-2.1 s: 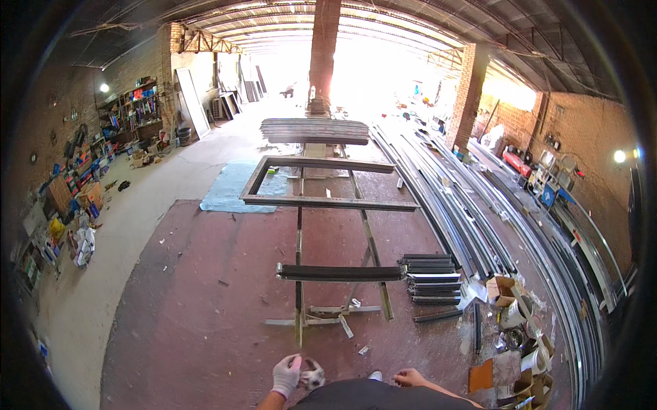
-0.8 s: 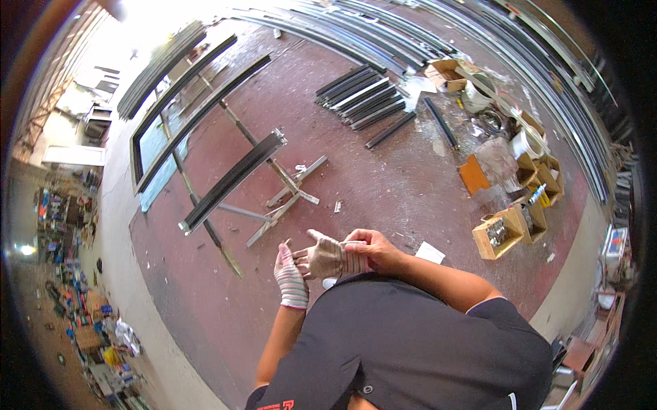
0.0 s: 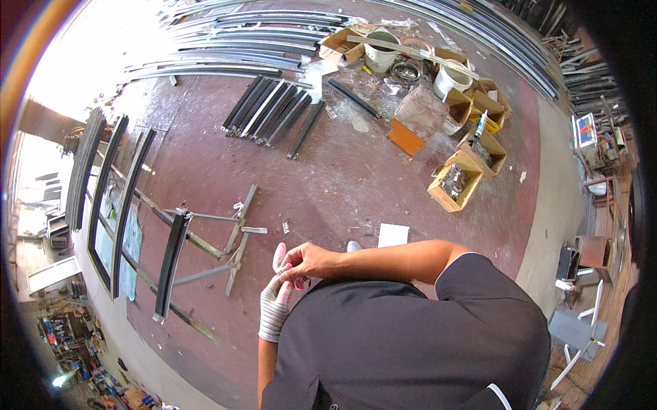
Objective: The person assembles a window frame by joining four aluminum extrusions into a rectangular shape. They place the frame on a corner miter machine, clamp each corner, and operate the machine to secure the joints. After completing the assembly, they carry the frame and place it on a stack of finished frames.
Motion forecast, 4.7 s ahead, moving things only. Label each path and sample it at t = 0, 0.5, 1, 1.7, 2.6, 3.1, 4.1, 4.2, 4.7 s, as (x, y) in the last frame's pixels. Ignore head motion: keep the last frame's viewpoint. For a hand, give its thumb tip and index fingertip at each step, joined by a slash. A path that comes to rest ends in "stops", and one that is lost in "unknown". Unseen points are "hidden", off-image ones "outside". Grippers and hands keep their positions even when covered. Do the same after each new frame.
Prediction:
left hand: (287, 280)/(291, 271) (286, 270)/(298, 263) (299, 278)/(304, 280) (298, 279)/(297, 284) (329, 268)/(323, 274) (341, 266)/(335, 266) (283, 167)/(278, 158) (274, 162)/(271, 152) (241, 146)/(235, 142)
right hand: (282, 278)/(286, 278) (295, 276)/(286, 273) (299, 277)/(301, 269) (309, 286)/(315, 283) (284, 218)/(272, 215) (300, 186)/(274, 199) (275, 145)/(285, 153) (264, 153)/(274, 158) (225, 152)/(229, 145)

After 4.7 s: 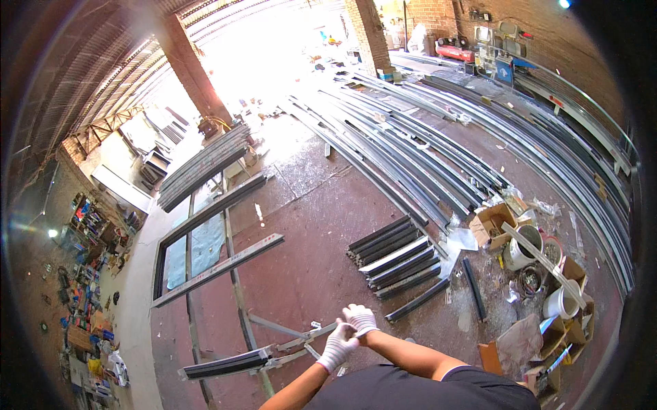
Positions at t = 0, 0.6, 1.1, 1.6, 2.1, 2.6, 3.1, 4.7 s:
short black aluminum extrusion: (228, 366) (228, 366) (228, 366) (228, 366) (235, 373) (233, 382) (217, 277) (281, 192)
black aluminum window frame: (210, 241) (210, 241) (210, 241) (210, 241) (210, 241) (210, 241) (210, 241) (224, 260)
left hand: (357, 339)/(355, 330) (353, 310)/(353, 302) (354, 299)/(345, 305) (367, 305)/(360, 307) (230, 378)/(232, 394) (226, 383)/(238, 393) (215, 286)/(221, 294) (279, 284)/(279, 283)
right hand: (339, 322)/(347, 316) (314, 306)/(316, 302) (324, 253)/(309, 259) (340, 229)/(324, 237) (392, 284)/(390, 287) (390, 280)/(394, 279) (283, 222)/(282, 225) (276, 179)/(277, 185)

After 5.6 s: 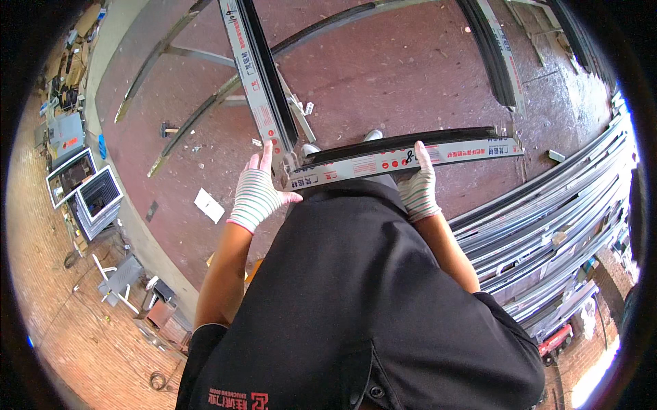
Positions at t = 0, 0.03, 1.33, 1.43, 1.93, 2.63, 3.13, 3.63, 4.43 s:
short black aluminum extrusion: (402, 157) (402, 156) (399, 144) (398, 145) (399, 146) (400, 140) (417, 137) (423, 136) (421, 144)
black aluminum window frame: (370, 51) (370, 51) (368, 55) (367, 56) (371, 58) (373, 56) (367, 24) (381, 12) (392, 29)
left hand: (296, 201)/(264, 138) (295, 201)/(265, 138) (291, 188)/(266, 141) (291, 188)/(266, 141) (288, 189)/(263, 140) (285, 186)/(265, 141) (329, 178)/(328, 125) (388, 158)/(410, 121) (452, 157)/(468, 126)
right hand: (421, 144)/(411, 145) (420, 143)/(411, 144) (417, 131)/(403, 133) (418, 132)/(403, 132) (415, 133)/(402, 135) (413, 130)/(403, 131) (409, 129)/(398, 131) (471, 130)/(450, 121) (500, 69)/(489, 71)

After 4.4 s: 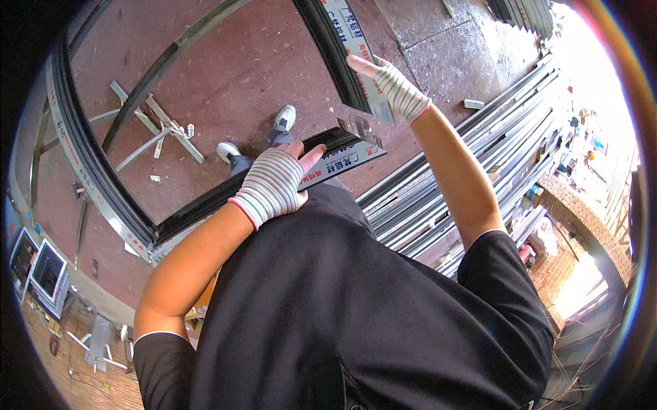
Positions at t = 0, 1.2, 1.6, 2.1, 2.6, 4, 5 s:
short black aluminum extrusion: (262, 190) (256, 196) (256, 192) (256, 191) (256, 190) (264, 181) (264, 169)
black aluminum window frame: (195, 72) (195, 97) (191, 91) (190, 88) (191, 87) (194, 55) (196, 55)
left hand: (302, 190)/(318, 146) (309, 190)/(325, 144) (309, 185)/(325, 140) (309, 184)/(327, 140) (307, 181)/(325, 133) (318, 112)/(366, 82) (323, 61)/(360, 34)
right hand: (356, 58)/(348, 58) (339, 57)/(336, 59) (341, 54)/(336, 57) (341, 53)/(333, 56) (341, 57)/(335, 59) (369, 133)/(364, 129) (363, 117)/(347, 106)

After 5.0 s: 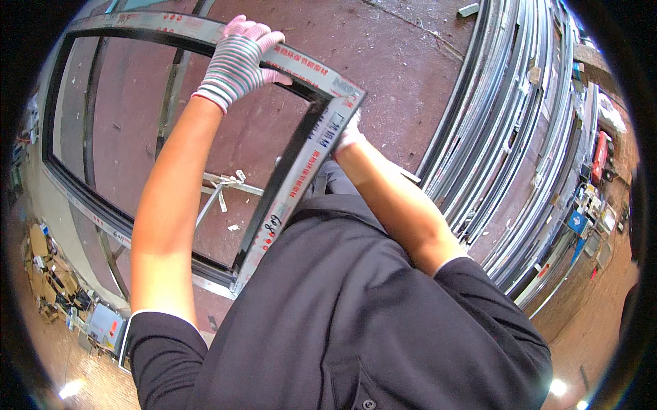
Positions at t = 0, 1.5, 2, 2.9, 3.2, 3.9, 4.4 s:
short black aluminum extrusion: (291, 188) (284, 144) (281, 181) (276, 192) (274, 199) (213, 370) (188, 378)
black aluminum window frame: (180, 138) (195, 151) (155, 152) (136, 135) (125, 152) (156, 381) (168, 397)
left hand: (275, 73)/(280, 31) (181, 209)/(166, 220) (184, 236)/(169, 231) (132, 216)/(123, 228) (128, 241)/(120, 251) (178, 403)/(179, 405) outside
right hand: (354, 90)/(332, 90) (282, 152)/(265, 147) (326, 147)/(314, 147) (166, 47)/(183, 28) (145, 80)/(160, 60) (103, 359)/(89, 344) (124, 385)/(118, 381)

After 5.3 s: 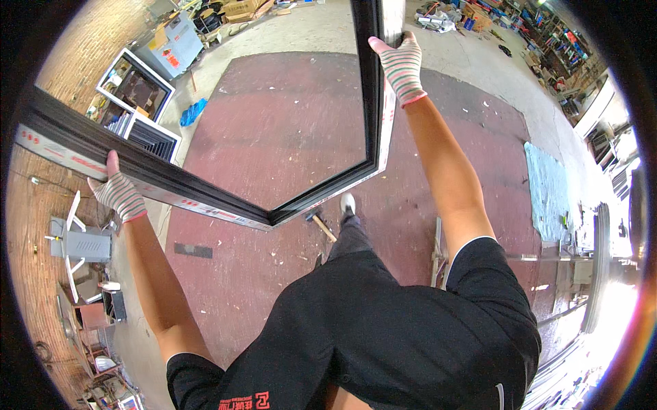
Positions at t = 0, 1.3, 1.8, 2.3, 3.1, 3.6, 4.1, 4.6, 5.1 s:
short black aluminum extrusion: (328, 193) (285, 98) hidden hidden hidden hidden hidden hidden hidden
black aluminum window frame: (241, 87) (296, 86) (302, 90) (284, 47) (221, 19) (192, 12) (181, 20) (185, 23) (184, 25)
left hand: (112, 149)/(99, 155) (244, 95)/(235, 95) (250, 95)/(247, 99) (235, 57)/(235, 64) (186, 33)/(187, 36) (164, 26)/(166, 28) (155, 39)/(158, 41) (161, 43)/(163, 45) (167, 40)/(154, 43)
right hand: (368, 40)/(390, 36) (359, 78)/(366, 76) (352, 88)/(362, 91) (336, 41)/(346, 48) (264, 3)/(270, 10) outside outside/(215, 1) stops

